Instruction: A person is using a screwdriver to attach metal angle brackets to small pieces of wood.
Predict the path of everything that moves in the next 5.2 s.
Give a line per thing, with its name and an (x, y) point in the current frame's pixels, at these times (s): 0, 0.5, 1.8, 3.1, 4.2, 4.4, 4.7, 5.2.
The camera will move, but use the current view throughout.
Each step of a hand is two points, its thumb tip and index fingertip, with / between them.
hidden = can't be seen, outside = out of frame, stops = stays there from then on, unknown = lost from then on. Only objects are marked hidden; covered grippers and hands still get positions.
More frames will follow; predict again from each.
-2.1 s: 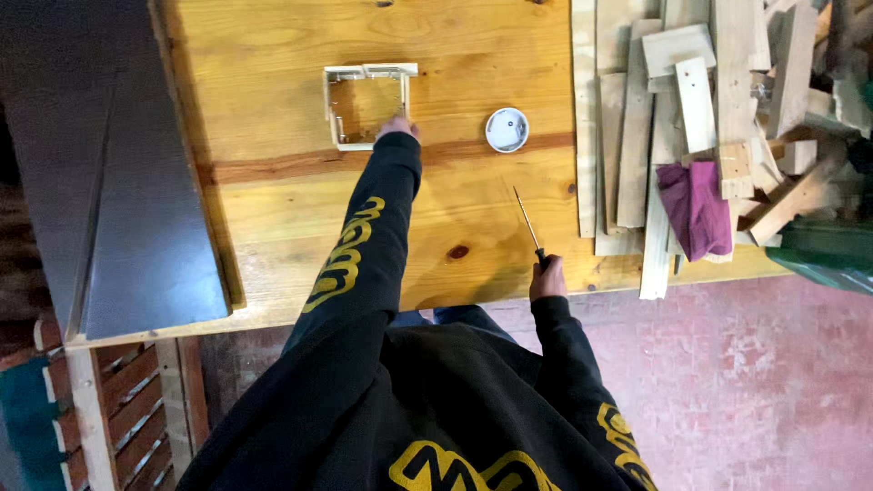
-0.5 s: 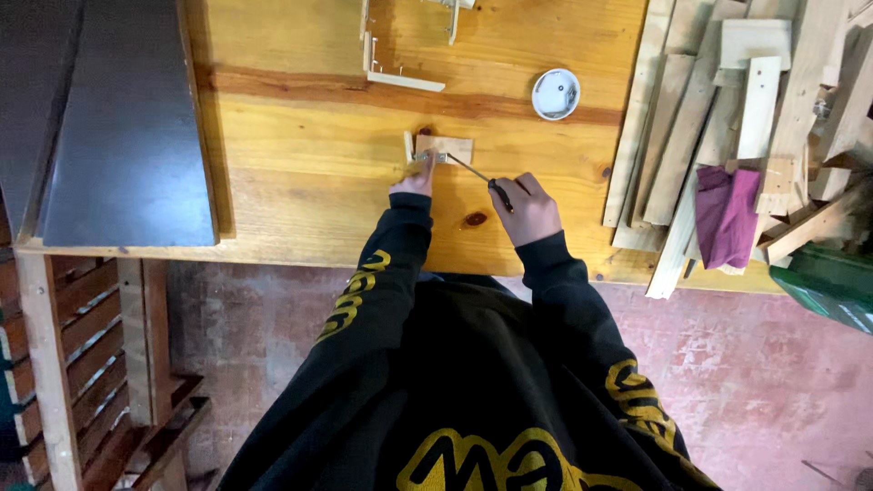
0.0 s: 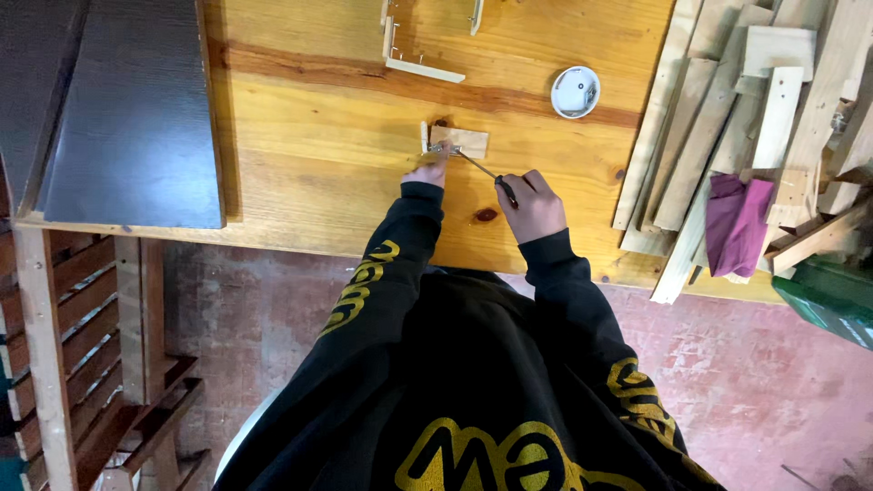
green and black screwdriver: (490, 173) (484, 162) (452, 151) (467, 160) hidden hidden (570, 132) (487, 145)
small square wood piece: (424, 138) (426, 137) (429, 135) (422, 139) (416, 143) (416, 143) (425, 130) (430, 116)
left hand: (438, 162)/(452, 141) (440, 166)/(452, 147) (449, 161)/(450, 140) (450, 156)/(449, 153) (442, 190)/(444, 171) (439, 196)/(438, 164) (448, 186)/(437, 157) (441, 151)/(424, 133)
right hand: (498, 186)/(504, 183) (492, 174)/(502, 170) (456, 148)/(472, 113) (467, 163)/(480, 136) (561, 115)/(565, 111) (564, 109)/(572, 98) (566, 139)/(574, 120) (494, 156)/(506, 144)

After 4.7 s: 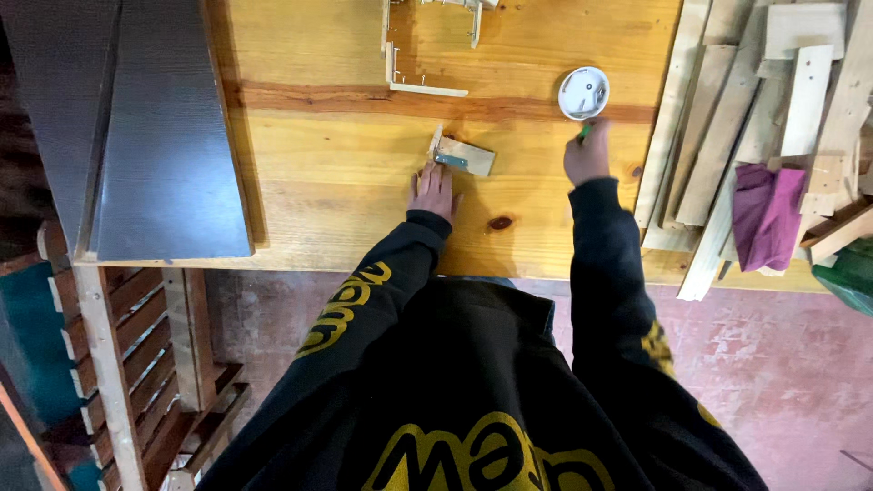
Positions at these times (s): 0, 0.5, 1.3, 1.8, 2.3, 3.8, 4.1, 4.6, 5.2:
green and black screwdriver: (585, 132) (495, 162) (453, 154) (446, 152) (444, 150) (436, 160) (433, 164) (440, 152) (500, 175)
longer rectangular wood piece: (467, 157) (465, 151) (463, 149) (464, 151) (465, 151) (464, 152) (464, 151) (464, 151) (453, 142)
left hand: (462, 196)/(449, 168) (453, 162)/(434, 146) (453, 154)/(435, 155) (452, 155)/(432, 155) (453, 154)/(432, 155) (450, 157)/(430, 154) (449, 156)/(431, 156) (450, 154)/(430, 154) (443, 158)/(428, 148)
right hand: (581, 140)/(588, 119) (503, 172)/(515, 160) (459, 162)/(485, 155) (455, 155)/(470, 153) (447, 171)/(442, 155) (448, 164)/(457, 142) (456, 172)/(439, 166) (442, 153)/(448, 137) (442, 161)/(450, 154)

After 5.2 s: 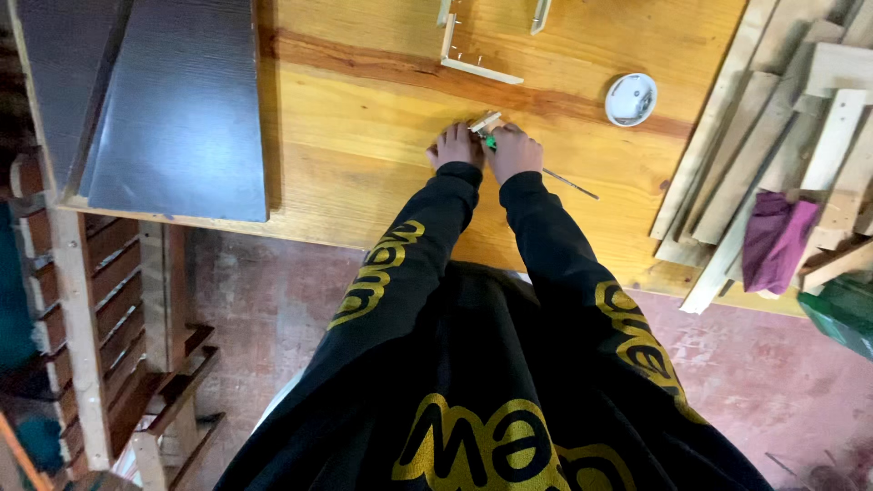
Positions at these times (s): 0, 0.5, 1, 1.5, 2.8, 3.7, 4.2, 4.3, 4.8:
green and black screwdriver: (544, 170) (537, 173) (625, 134) (544, 175) (552, 221) (483, 173) stops
longer rectangular wood piece: (496, 128) (496, 128) (505, 142) (510, 149) (608, 161) stops
small square wood piece: (484, 121) (484, 123) (486, 120) (491, 121) (457, 153) stops
metal angle bracket: hidden hidden (489, 140) (495, 147) (455, 166) (460, 164) stops
left hand: (482, 143)/(467, 130) (481, 143)/(465, 128) (488, 145)/(466, 135) (487, 126)/(492, 108) (451, 166)/(449, 152) stops
right hand: (486, 147)/(495, 141) (488, 144)/(489, 134) (617, 133)/(631, 123) (515, 181)/(541, 140) (552, 225)/(570, 215) (482, 174)/(493, 164) (483, 176)/(496, 167) (485, 175)/(500, 165) (484, 180)/(507, 174)

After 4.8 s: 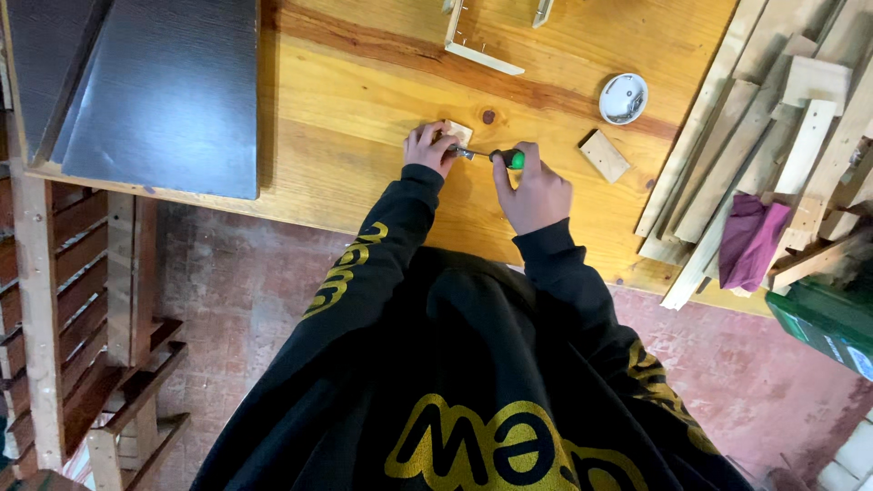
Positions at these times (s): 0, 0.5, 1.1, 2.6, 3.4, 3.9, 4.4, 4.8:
green and black screwdriver: (492, 155) (486, 167) (473, 165) (476, 160) (476, 160) (567, 206) (586, 207) (581, 200)
left hand: (457, 152)/(455, 142) (459, 148)/(456, 141) (460, 151)/(459, 142) (459, 152)/(458, 145) (462, 150)/(453, 139) (464, 167)/(456, 157) (449, 177)/(462, 145) (437, 162)/(450, 133)
right hand: (494, 159)/(517, 153) (490, 163)/(515, 188) (468, 201)/(489, 176) (479, 171)/(486, 162) (468, 164)/(484, 137) (470, 171)/(478, 156) (541, 150)/(532, 150) (629, 111)/(631, 99)

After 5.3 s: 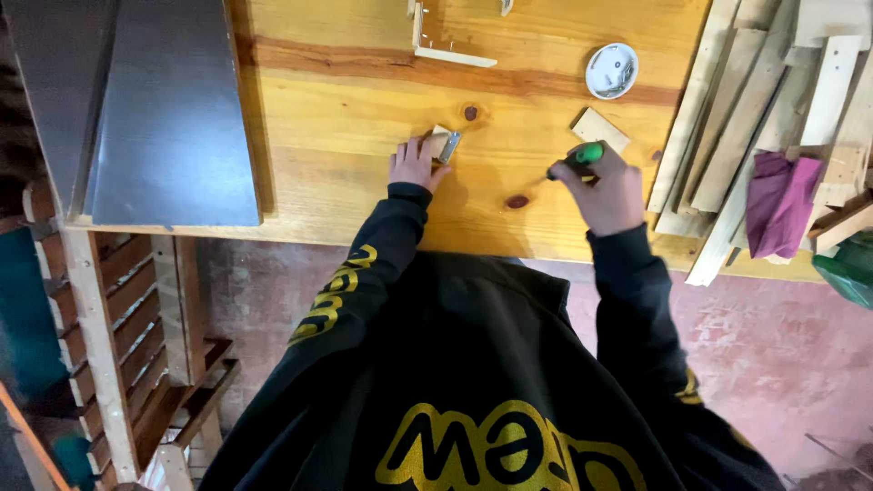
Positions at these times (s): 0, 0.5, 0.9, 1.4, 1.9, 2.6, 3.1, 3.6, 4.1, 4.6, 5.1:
green and black screwdriver: (557, 172) (484, 169) (482, 165) (481, 166) (479, 167) (471, 153) (459, 155) (463, 160) (461, 162) (450, 161) (463, 160)
small square wood piece: (441, 140) (442, 134) (444, 131) (443, 127) stops
metal angle bracket: (449, 146) (452, 136) (455, 134) (455, 127) stops
left hand: (451, 167)/(430, 138) (448, 151)/(443, 145) (456, 153)/(451, 145) (453, 153)/(447, 144) (454, 151)/(449, 143) (454, 150)/(449, 142) (455, 148)/(451, 141) stops
right hand: (548, 163)/(571, 157) (490, 179)/(503, 170) (489, 174)/(502, 166) (484, 177)/(497, 168) (483, 179)/(495, 170) (477, 151)/(496, 161) (468, 167)/(469, 163) (469, 172)/(472, 151) (466, 175)/(473, 156) (464, 171)/(466, 179) (469, 167)/(474, 156)

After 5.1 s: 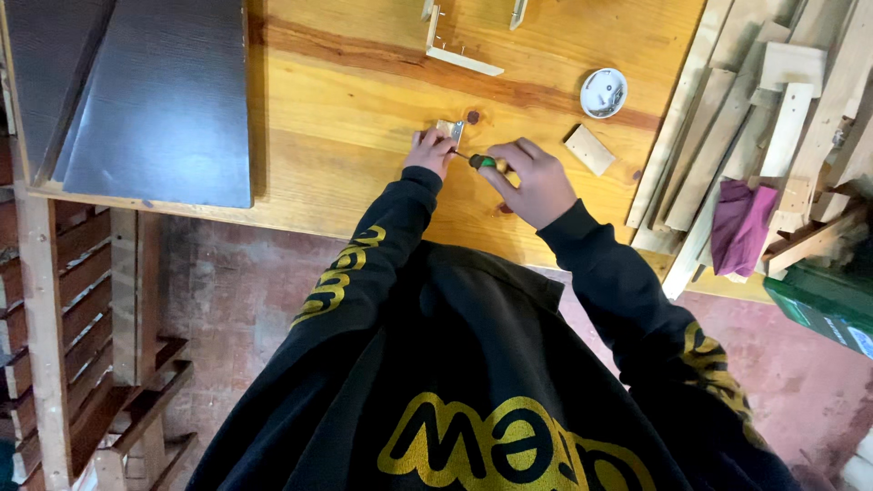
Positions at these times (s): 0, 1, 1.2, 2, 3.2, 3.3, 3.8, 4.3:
right hand: (479, 167)/(485, 157) (490, 170)/(475, 164) (482, 172)/(472, 171) (490, 167)/(519, 183) (487, 157)/(509, 166) (491, 161)/(511, 176) (480, 157)/(491, 162) (485, 163)/(485, 145)

